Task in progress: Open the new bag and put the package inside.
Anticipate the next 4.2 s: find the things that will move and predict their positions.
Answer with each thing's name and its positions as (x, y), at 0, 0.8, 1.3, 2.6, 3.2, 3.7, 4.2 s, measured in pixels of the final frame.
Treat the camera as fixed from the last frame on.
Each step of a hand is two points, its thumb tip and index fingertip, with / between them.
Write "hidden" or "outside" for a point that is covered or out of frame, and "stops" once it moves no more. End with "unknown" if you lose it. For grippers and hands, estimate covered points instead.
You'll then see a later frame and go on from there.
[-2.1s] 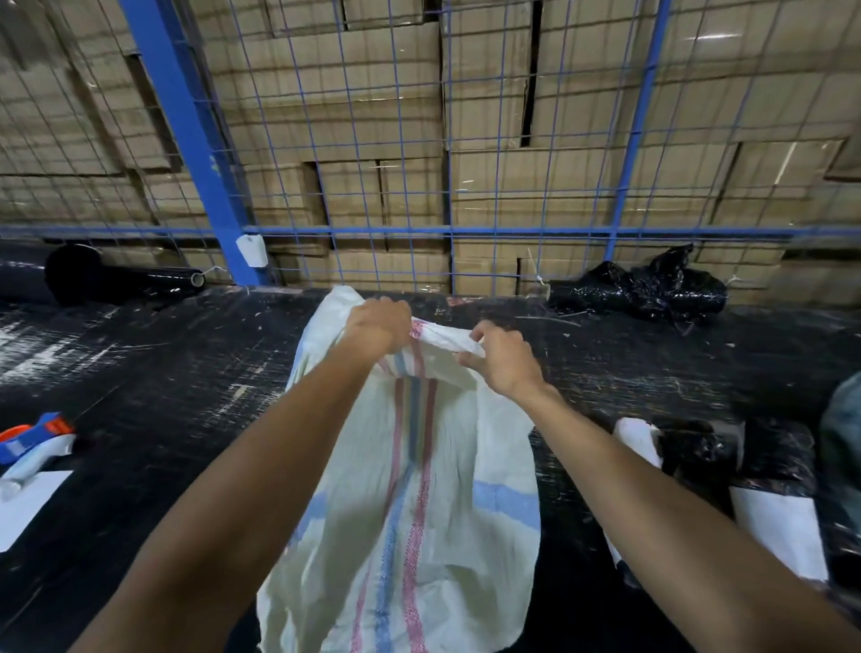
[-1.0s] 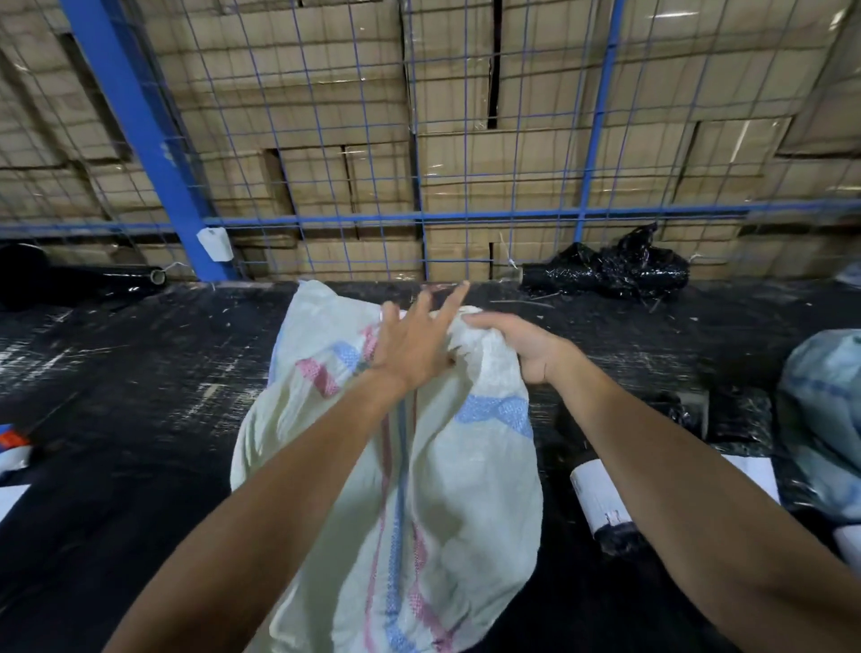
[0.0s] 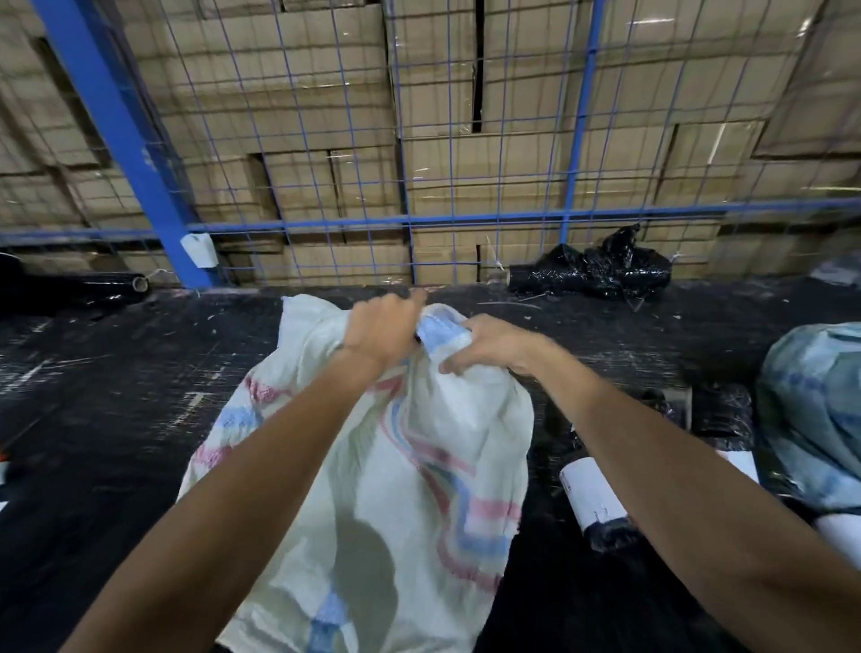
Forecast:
white striped woven sack: (377, 478) (366, 468) (374, 488) (390, 406) (407, 404) (417, 424) (418, 395)
left hand: (414, 329)/(417, 295) (341, 289)/(326, 276) (418, 367)/(429, 272) (304, 300)/(305, 259) (343, 277)/(348, 271) (434, 347)/(452, 299) (387, 293)/(388, 285)
right hand: (448, 370)/(444, 353) (455, 329)/(456, 331) (442, 330)/(425, 347) (466, 320)/(454, 309) (477, 331)/(480, 327) (465, 322)/(476, 324) (468, 335)/(456, 340)

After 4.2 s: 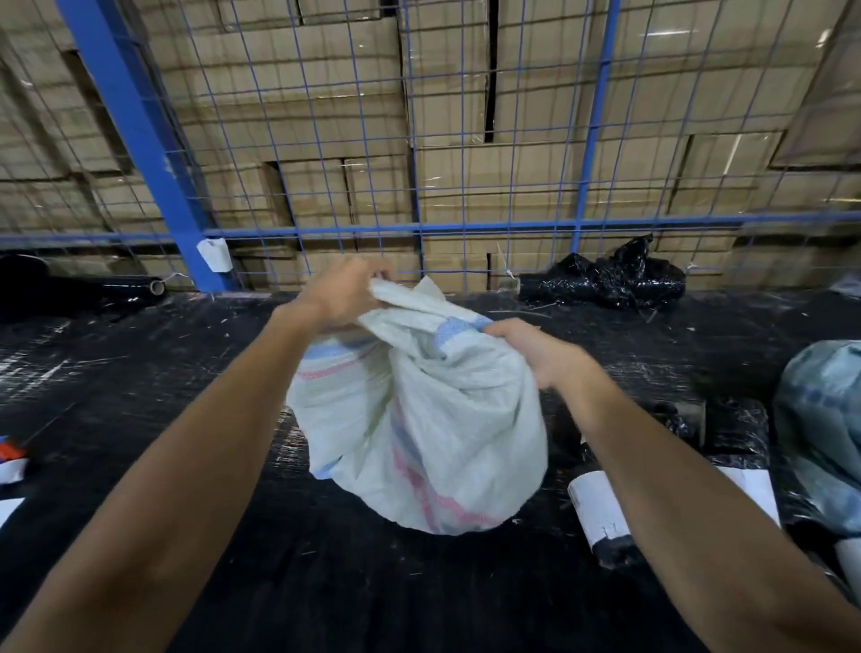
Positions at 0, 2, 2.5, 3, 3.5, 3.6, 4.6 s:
white striped woven sack: (424, 404) (368, 400) (418, 465) (412, 462) (394, 431) (392, 427) (384, 457)
left hand: (395, 302)/(396, 294) (309, 417)/(304, 412) (399, 328)/(402, 309) (461, 372)/(466, 276) (392, 294)/(375, 262) (434, 329)/(436, 235) (427, 333)/(433, 285)
right hand: (474, 345)/(463, 350) (517, 287)/(502, 285) (444, 366)/(438, 361) (479, 336)/(470, 335) (466, 314)/(454, 325) (470, 304)/(458, 310) (473, 313)/(464, 322)

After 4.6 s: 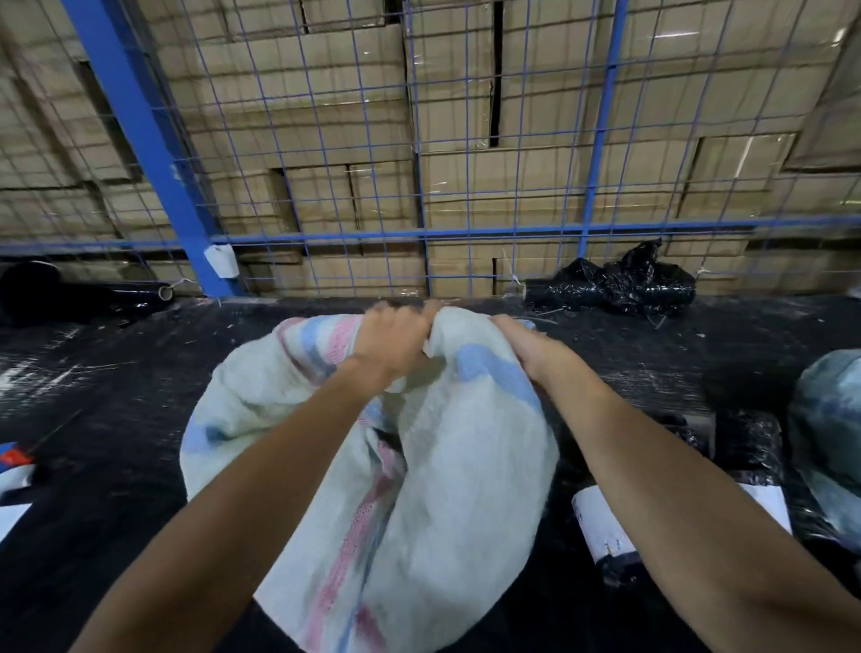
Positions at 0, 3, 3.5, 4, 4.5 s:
white striped woven sack: (383, 471) (389, 476) (403, 467) (413, 462) (407, 490)
left hand: (427, 344)/(433, 295) (427, 419)/(424, 424) (403, 364)/(413, 378) (349, 475)/(306, 480) (373, 422)/(408, 377)
right hand: (475, 324)/(465, 333) (499, 368)/(480, 372) (416, 415)/(407, 408) (500, 439)/(528, 411) (527, 460)/(504, 458)

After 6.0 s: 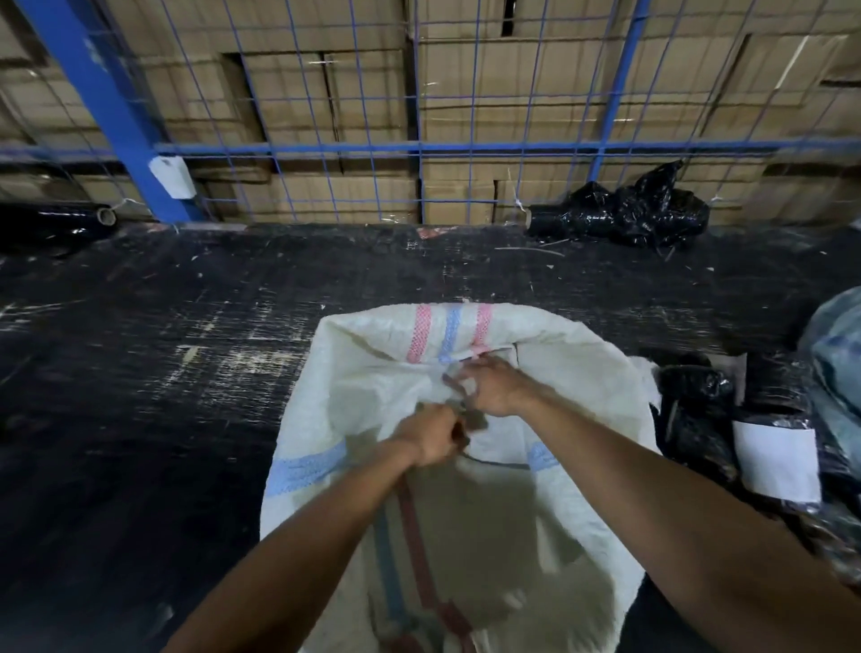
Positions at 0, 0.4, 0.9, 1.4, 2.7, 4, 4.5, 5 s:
white striped woven sack: (457, 485) (414, 497) (423, 479) (414, 453) (399, 444) stops
black wrapped labeled package: (641, 459) (641, 459) (641, 459) (641, 459) (685, 416) (404, 439) stops
black wrapped labeled package: (776, 460) (776, 460) (776, 460) (776, 460) (763, 422) (483, 429) stops
black wrapped labeled package: (700, 444) (700, 444) (700, 444) (700, 444) (700, 444) (700, 444) (696, 431) (728, 440)
right hand: (452, 405)/(455, 375) (427, 451)/(410, 449) (438, 293)/(430, 319) (492, 305)/(486, 312) (755, 406)/(797, 370) (552, 378)/(544, 375) (678, 420)/(733, 420) (737, 407)/(720, 437)

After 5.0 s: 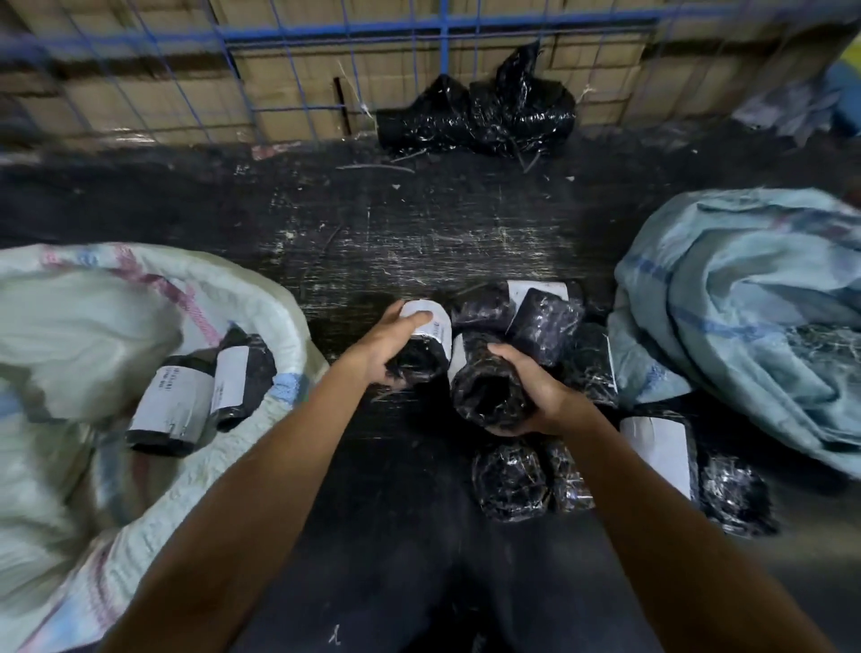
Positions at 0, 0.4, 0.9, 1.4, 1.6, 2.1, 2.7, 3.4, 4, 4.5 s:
black wrapped labeled package: (421, 339) (276, 310) (133, 330) (172, 321) stops
black wrapped labeled package: (486, 381) (416, 356) (203, 339) (205, 331) stops
black wrapped labeled package: (543, 326) (543, 326) (543, 326) (543, 326) (543, 326) (472, 385) (268, 336) outside (40, 474) (96, 473)
black wrapped labeled package: (592, 362) (592, 362) (592, 362) (592, 362) (592, 362) (581, 354) (382, 339) (148, 445) (206, 468) (206, 468)
left hand: (433, 310)/(412, 300) (224, 292)/(274, 313) (79, 328)/(73, 312) (201, 309)/(219, 312) (353, 338)/(364, 337) (475, 425)/(467, 352) (261, 343)/(259, 298) (55, 447)/(13, 449) (145, 498)/(182, 487) (479, 328)/(473, 318)
right hand: (484, 349)/(475, 380) (430, 321)/(370, 367) (162, 310)/(202, 323) (289, 319)/(271, 319) (463, 361)/(458, 349) (557, 374)/(607, 351) (401, 325)/(379, 339) (161, 458)/(204, 390) (244, 388)/(244, 367) (539, 377)/(537, 360)

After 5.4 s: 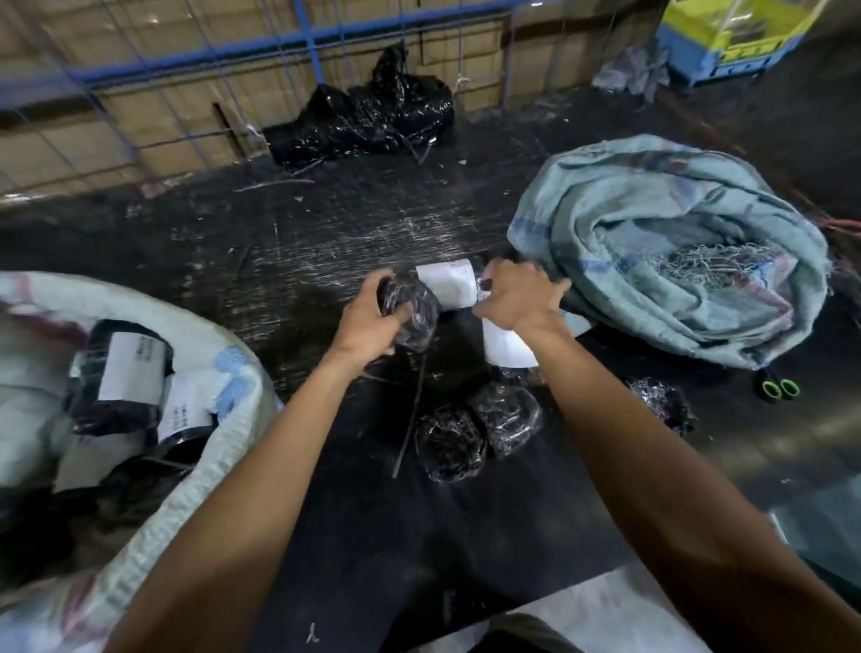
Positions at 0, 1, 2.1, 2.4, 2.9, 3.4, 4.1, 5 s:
black wrapped labeled package: (408, 310) outside (22, 438) (22, 438) hidden hidden hidden hidden
black wrapped labeled package: (510, 339) (93, 485) (85, 470) stops
black wrapped package: (451, 442) (451, 442) (433, 431) (316, 340) outside outside hidden hidden
black wrapped package: (507, 416) (507, 416) (485, 399) (395, 332) (58, 443) (155, 442) hidden hidden
black wrapped labeled package: (448, 284) (448, 284) (448, 284) (448, 284) (448, 284) (448, 284) (457, 283) (407, 333)
black wrapped package: (661, 405) (661, 405) (661, 405) (661, 405) (661, 405) (661, 405) (651, 416) (462, 348)
left hand: (413, 302)/(397, 272) (41, 454)/(32, 424) (451, 439)/(436, 418) (317, 331)/(320, 315) outside (79, 387)/(94, 361) (452, 307)/(457, 265) (443, 325)/(390, 296)
right hand: (478, 309)/(488, 281) (114, 436)/(114, 426) (477, 410)/(493, 367) (393, 335)/(410, 311) (83, 421)/(115, 368) (209, 413)/(199, 382) (592, 388)/(618, 359) (459, 353)/(462, 314)

